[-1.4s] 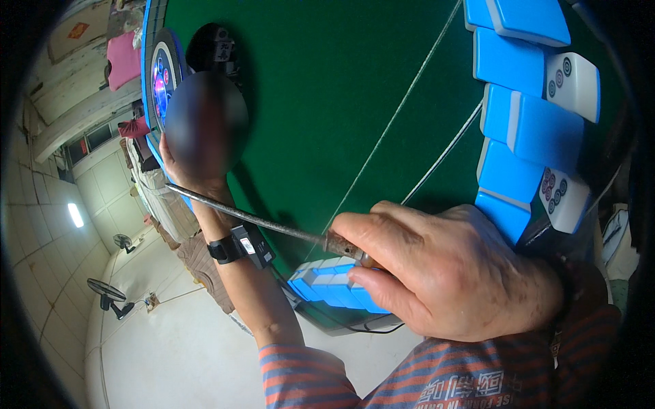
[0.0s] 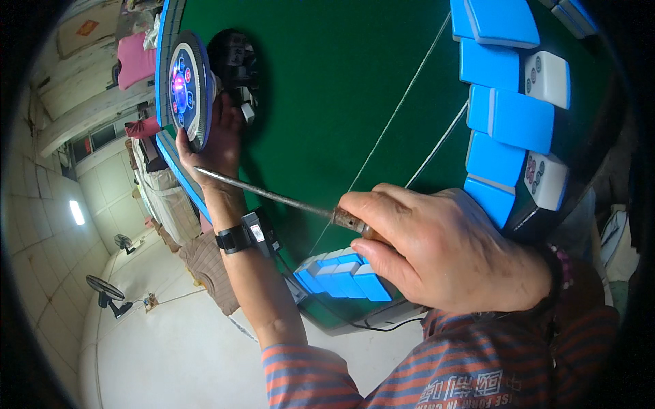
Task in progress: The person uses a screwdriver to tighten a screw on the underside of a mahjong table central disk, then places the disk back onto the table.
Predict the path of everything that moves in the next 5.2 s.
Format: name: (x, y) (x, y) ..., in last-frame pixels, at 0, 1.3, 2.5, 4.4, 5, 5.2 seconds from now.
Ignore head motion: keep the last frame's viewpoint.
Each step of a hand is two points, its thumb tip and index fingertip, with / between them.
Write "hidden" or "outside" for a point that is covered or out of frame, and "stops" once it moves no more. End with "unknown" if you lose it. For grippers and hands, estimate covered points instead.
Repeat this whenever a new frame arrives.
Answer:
screwdriver with wooden handle: (315, 211) (514, 214) (560, 172) (545, 181) (538, 180) (536, 180)
round mahjong table control disk: (187, 90) (172, 109) (202, 82) (216, 79) (233, 79) (233, 79)
left hand: (176, 130)/(201, 95) (308, 194)/(283, 161) (229, 104)/(240, 99) (229, 117)/(209, 106) (287, 123)/(251, 100) (307, 122)/(264, 97)
right hand: (371, 245)/(357, 204) (525, 252)/(524, 224) (564, 222)/(563, 197) (550, 229)/(548, 203) (547, 230)/(544, 203) (545, 231)/(542, 204)

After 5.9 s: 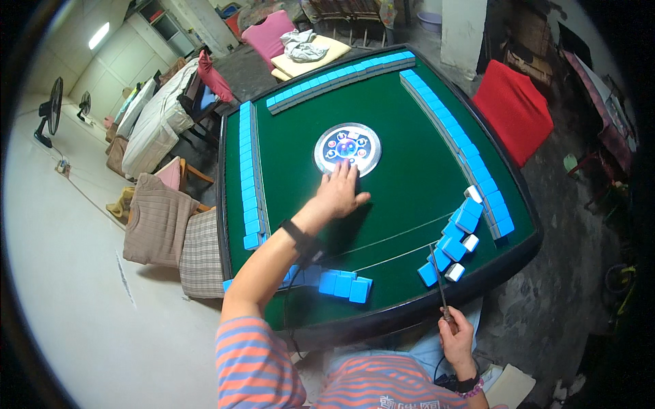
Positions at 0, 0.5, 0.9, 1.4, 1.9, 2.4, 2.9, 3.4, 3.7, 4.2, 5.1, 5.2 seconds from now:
screwdriver with wooden handle: (442, 296) (453, 292) (454, 290) (452, 291) (449, 289) (444, 284) (438, 281) (428, 281) (394, 273) (384, 271) stops
round mahjong table control disk: (347, 150) (347, 151) (347, 150) (346, 151) (350, 151) (351, 149) (352, 151) (346, 148) (340, 146) (325, 130) (312, 133) (312, 132)
left hand: (365, 194)/(350, 160) (373, 166)/(348, 132) (373, 168)/(347, 134) (373, 165)/(348, 131) (346, 180)/(335, 142) (362, 183)/(365, 152) (357, 183)/(364, 157) (326, 166)/(303, 146) (319, 156)/(320, 160) (302, 134)/(317, 135) (299, 131)/(312, 138) (300, 130)/(311, 137)
right hand: (440, 323)/(442, 310) (449, 319)/(451, 307) (450, 318)/(452, 305) (448, 318)/(449, 306) (445, 318)/(447, 305) (441, 317)/(444, 303) (437, 312)/(439, 298) (434, 310)/(435, 292) (400, 296)/(403, 274) (405, 226)/(410, 221) (339, 112)/(341, 119) (339, 113)/(341, 119)

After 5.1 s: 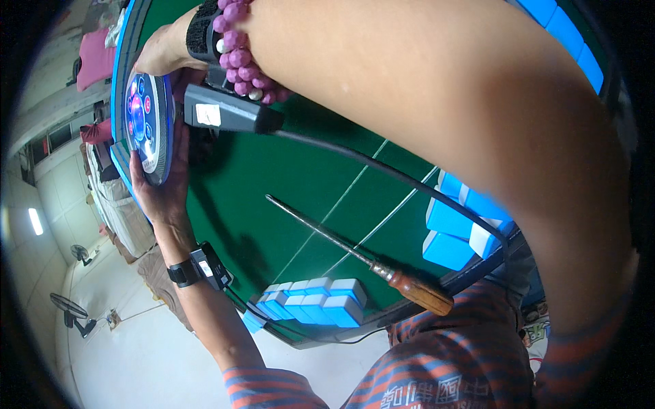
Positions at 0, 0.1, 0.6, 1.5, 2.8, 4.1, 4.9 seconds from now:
screwdriver with wooden handle: (363, 260) (363, 260) (363, 260) (363, 260) (351, 249) (239, 298) (256, 339)
round mahjong table control disk: (148, 123) (148, 123) (149, 117) (150, 118) (149, 108) (149, 108) (151, 93)
left hand: (131, 150)/(158, 122) (130, 149)/(157, 122) (132, 147)/(161, 120) (121, 159)/(151, 119) (204, 206)/(211, 174) (202, 283)/(233, 295) (268, 345)/(313, 349)
right hand: (151, 65)/(165, 63) (151, 66)/(165, 64) (155, 66)/(166, 61) (212, 97)/(213, 84) (395, 274)/(399, 264) (300, 282)/(276, 249) (146, 104)/(133, 65)

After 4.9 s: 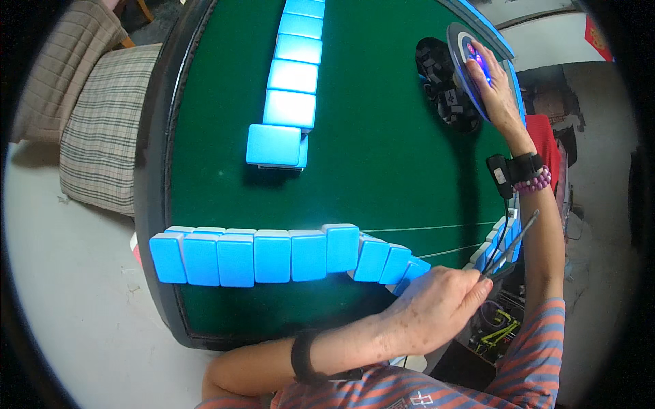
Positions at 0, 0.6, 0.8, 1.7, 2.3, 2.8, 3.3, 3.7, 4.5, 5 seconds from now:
screwdriver with wooden handle: (485, 272) (492, 280) (491, 277) (436, 259) (442, 241) (456, 184) (456, 158) (458, 158) (453, 154) (454, 153)
left hand: (490, 278)/(462, 305) (498, 291)/(474, 305) (495, 287)/(473, 301) (463, 228)/(452, 260) (465, 182)/(455, 185) (454, 121)/(444, 119) (428, 86)/(424, 81) (435, 92)/(432, 84) (440, 96)/(439, 88) (434, 87)/(437, 82)
right hand: (470, 65)/(473, 41) (473, 65)/(475, 43) (473, 64)/(475, 41) (471, 313)/(479, 274) (461, 291)/(444, 285) (463, 226)/(445, 223) (458, 197)/(456, 189) (460, 201)/(454, 192) (449, 200)/(452, 191) (466, 181)/(448, 186)

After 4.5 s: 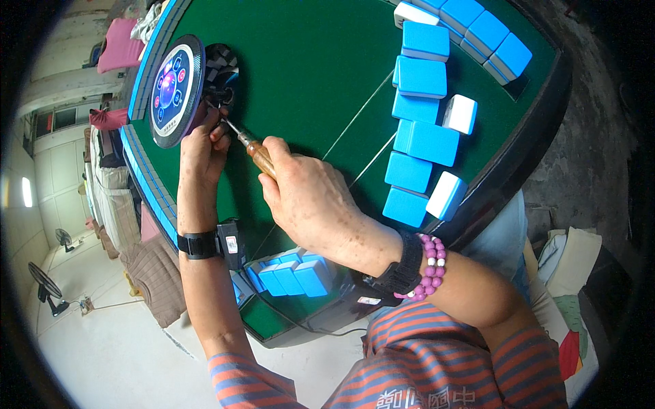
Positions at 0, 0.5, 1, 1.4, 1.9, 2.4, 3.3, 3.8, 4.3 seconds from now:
screwdriver with wooden handle: (244, 139) (242, 138) (241, 135) (241, 135) (244, 132) (244, 129) (248, 128) stops
left hand: (215, 109)/(212, 103) (213, 106)/(210, 100) (215, 103)/(216, 103) (215, 100)/(220, 106) (218, 99)/(221, 102) (220, 97)/(220, 97) stops
right hand: (269, 179)/(276, 157) (253, 153)/(260, 170) (252, 159)/(271, 161) (246, 154)/(260, 162) (262, 153)/(266, 142) (266, 156)/(265, 134) (256, 146)/(257, 142) (258, 146)/(253, 133) (249, 140)/(255, 146)

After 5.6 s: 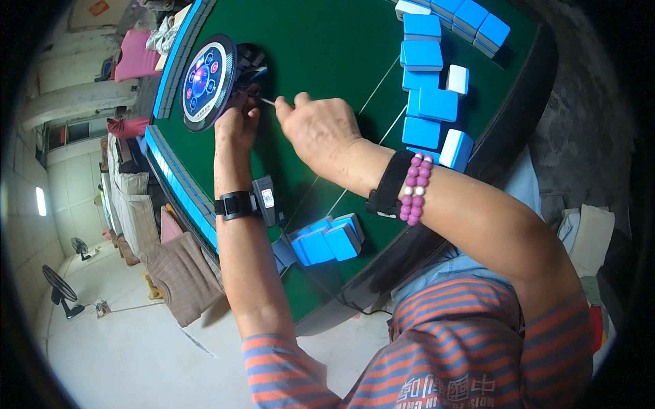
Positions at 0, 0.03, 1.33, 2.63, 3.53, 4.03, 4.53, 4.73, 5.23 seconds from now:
screwdriver with wooden handle: (277, 105) (281, 105) (279, 105) (278, 101) (268, 98) (299, 101) (325, 118) (336, 124) (413, 158)
round mahjong table control disk: (208, 82) (208, 82) (208, 82) (208, 82) (208, 82) (208, 82) (209, 80) (209, 82) (197, 97)
left hand: (245, 90)/(245, 86) (245, 89)/(245, 87) (245, 88)/(239, 84) (236, 88)/(229, 84) (235, 90)/(229, 86) (233, 88)/(231, 83) (226, 85)/(228, 77) (224, 90)/(226, 82) (206, 112)/(208, 103)
right hand: (288, 119)/(286, 106) (288, 117)/(287, 106) (283, 119)/(296, 112) (296, 115)/(295, 105) (284, 116)/(282, 114) (320, 124)/(318, 107) (347, 135)/(343, 124) (356, 139)/(353, 125) (450, 178)/(430, 149)

